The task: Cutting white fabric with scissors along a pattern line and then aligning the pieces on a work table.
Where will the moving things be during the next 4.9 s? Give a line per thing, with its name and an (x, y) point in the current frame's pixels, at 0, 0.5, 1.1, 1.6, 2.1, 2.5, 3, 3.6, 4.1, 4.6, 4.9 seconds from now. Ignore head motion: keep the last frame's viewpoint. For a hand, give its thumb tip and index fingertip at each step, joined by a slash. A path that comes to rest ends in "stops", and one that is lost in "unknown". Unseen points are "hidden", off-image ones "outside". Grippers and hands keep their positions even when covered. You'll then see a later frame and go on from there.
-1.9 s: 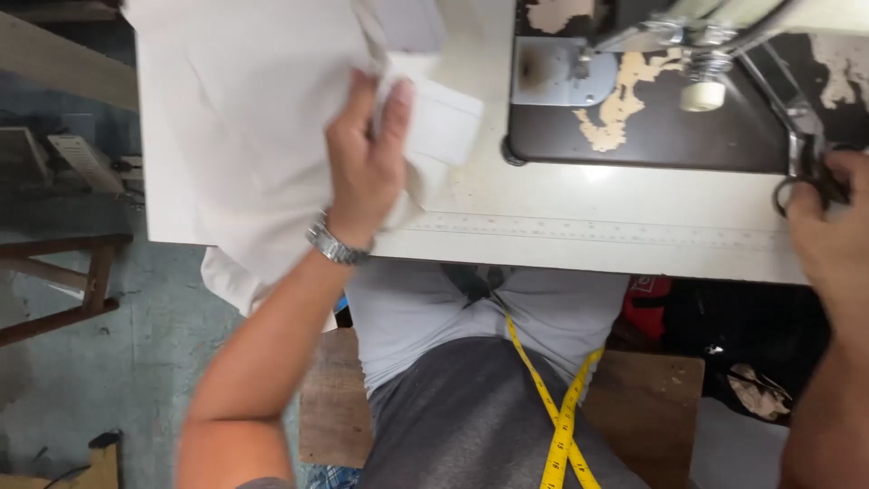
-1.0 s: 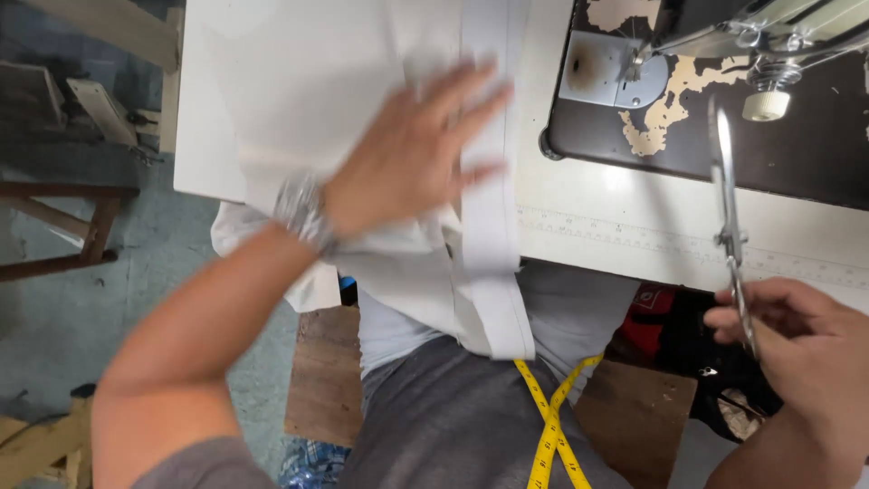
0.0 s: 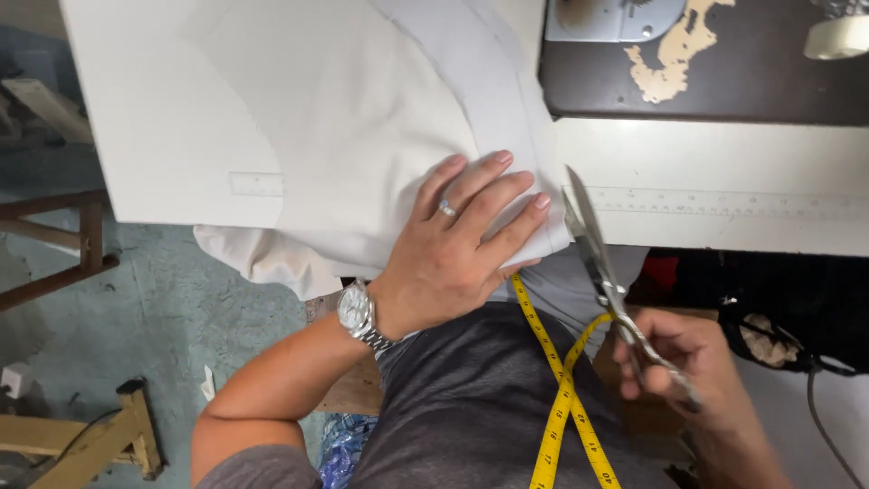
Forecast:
large metal tailor's scissors: (608, 288) (581, 278) (582, 279) (583, 277) (582, 275) (589, 275) (592, 273) (602, 274) stops
white fabric garment piece: (380, 136) (393, 137) (406, 146) (412, 152) (408, 159) (405, 153) (406, 157) (406, 167) (409, 168) (408, 167) (416, 165)
left hand: (540, 247)/(543, 201) (537, 253)/(551, 221) (539, 282)/(560, 247) (535, 297)/(560, 268) (546, 365)/(549, 282) (532, 195)/(484, 85) (536, 213)/(495, 100) (526, 212)/(493, 124) (530, 201)/(491, 136) (529, 214)/(494, 145) (532, 223)/(502, 156)
right hand: (644, 380)/(625, 363) (571, 365)/(589, 350) (579, 366)/(594, 350) (580, 362)/(594, 349) (575, 362)/(591, 351) (584, 362)/(601, 350) (593, 363)/(608, 352) (605, 365)/(620, 354) (609, 366)/(623, 357) (607, 365)/(621, 355) (602, 360)/(619, 352)

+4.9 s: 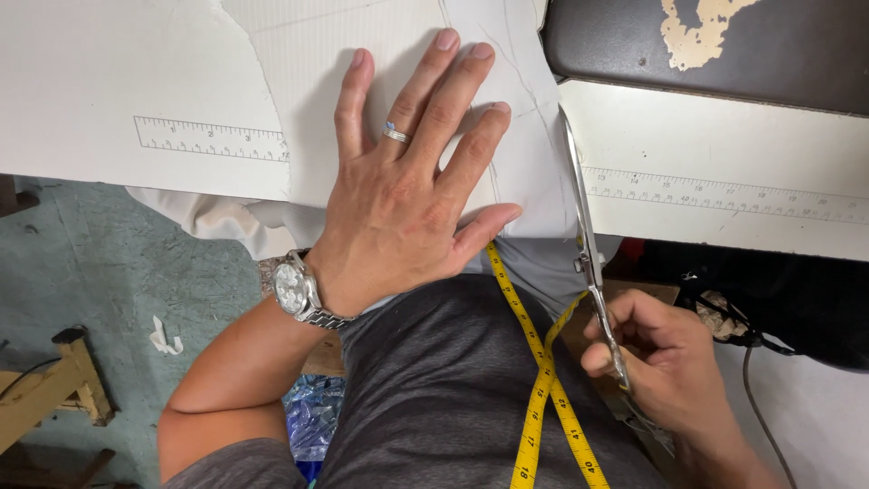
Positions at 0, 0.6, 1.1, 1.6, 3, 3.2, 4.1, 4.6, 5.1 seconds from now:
large metal tailor's scissors: (591, 258) (588, 244) (663, 264) (699, 239) (557, 277) (557, 278) (647, 266) (644, 269) (640, 276)
white fabric garment piece: (387, 122) (383, 120) (273, 111) (290, 144) (285, 141) (283, 145) (288, 163) (297, 171) (307, 170)
left hand: (522, 205)/(496, 121) (522, 218)/(505, 112) (432, 101)/(446, 0) (443, 170)/(432, 171) (441, 168)/(446, 170) (436, 172)/(441, 179) (446, 219)/(452, 211) stops
right hand: (581, 356)/(598, 345) (580, 339)/(593, 331) (697, 353)/(680, 325) (784, 307)/(735, 303) (643, 329)/(584, 344) (643, 332)/(582, 343) (724, 355)/(700, 330) (706, 359)/(701, 331) (690, 369)/(687, 343)

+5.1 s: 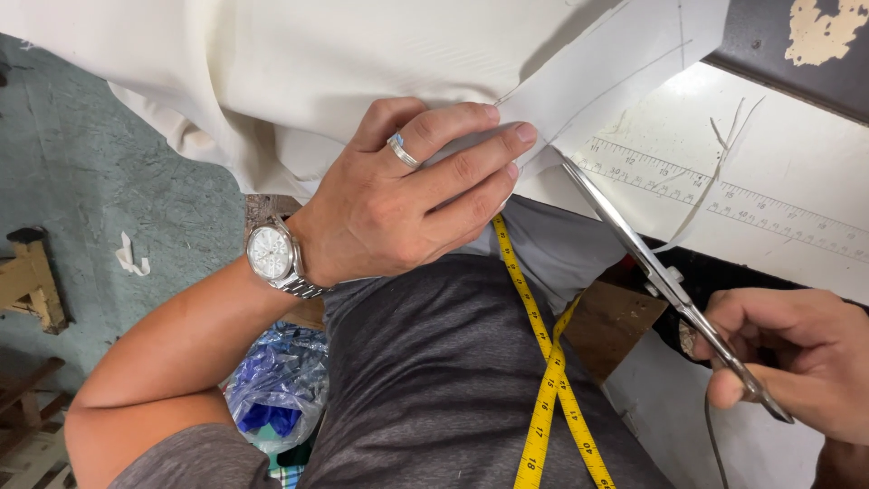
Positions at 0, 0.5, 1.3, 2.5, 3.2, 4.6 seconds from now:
white fabric garment piece: (350, 79) (350, 85) (345, 89) (346, 99) (351, 94) (352, 95)
right hand: (705, 388)/(703, 360) (703, 394)/(702, 364) (723, 392)/(710, 356) (717, 391)/(713, 363) (732, 399)/(719, 364) (726, 400)/(717, 364)

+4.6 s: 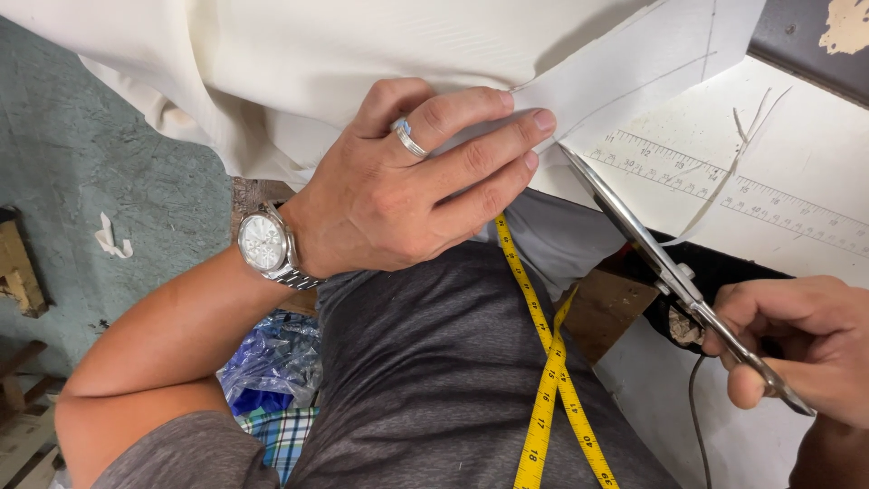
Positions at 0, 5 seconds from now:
large metal tailor's scissors: (678, 280) (639, 289)
white fabric garment piece: (350, 68) (374, 61)
left hand: (523, 161)/(526, 158) (611, 131)/outside
right hand: (728, 392)/(718, 354) (608, 386)/(626, 363)

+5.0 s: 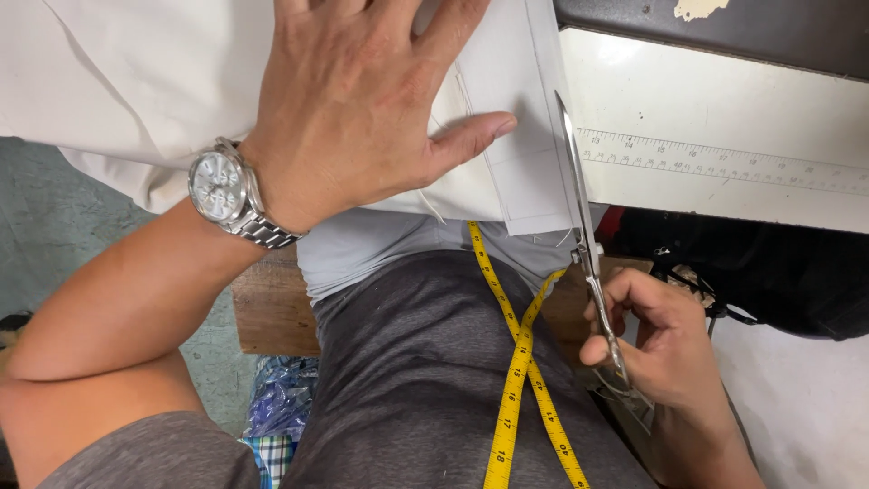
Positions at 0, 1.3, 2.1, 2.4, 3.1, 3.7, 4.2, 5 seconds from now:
right hand: (579, 352)/(596, 328) (581, 344)/(597, 319) (581, 349)/(595, 321) (609, 369)/(606, 338) (587, 360)/(601, 341) (589, 353)/(601, 334) (590, 354)/(601, 336) (580, 346)/(597, 322)

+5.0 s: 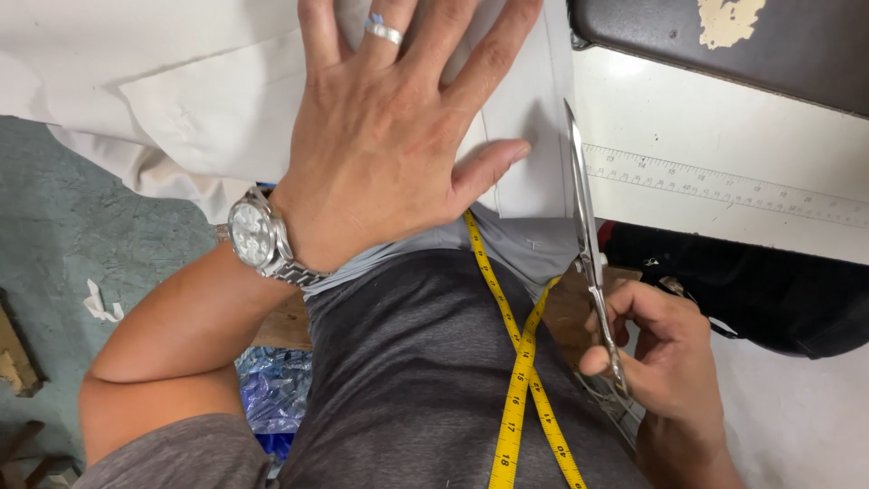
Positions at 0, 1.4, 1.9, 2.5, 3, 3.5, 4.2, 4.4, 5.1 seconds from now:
left hand: (529, 141)/outside (538, 171)/outside (535, 92)/outside (543, 146)/outside (546, 179)/outside (541, 135)/outside (542, 151)/outside (545, 171)/outside (536, 127)/outside
right hand: (583, 362)/(598, 338) (577, 350)/(590, 333) (579, 350)/(593, 332) (573, 345)/(587, 327) (576, 349)/(585, 334) (573, 352)/(584, 336) (562, 352)/(579, 336) (562, 349)/(579, 331) (570, 350)/(585, 326)

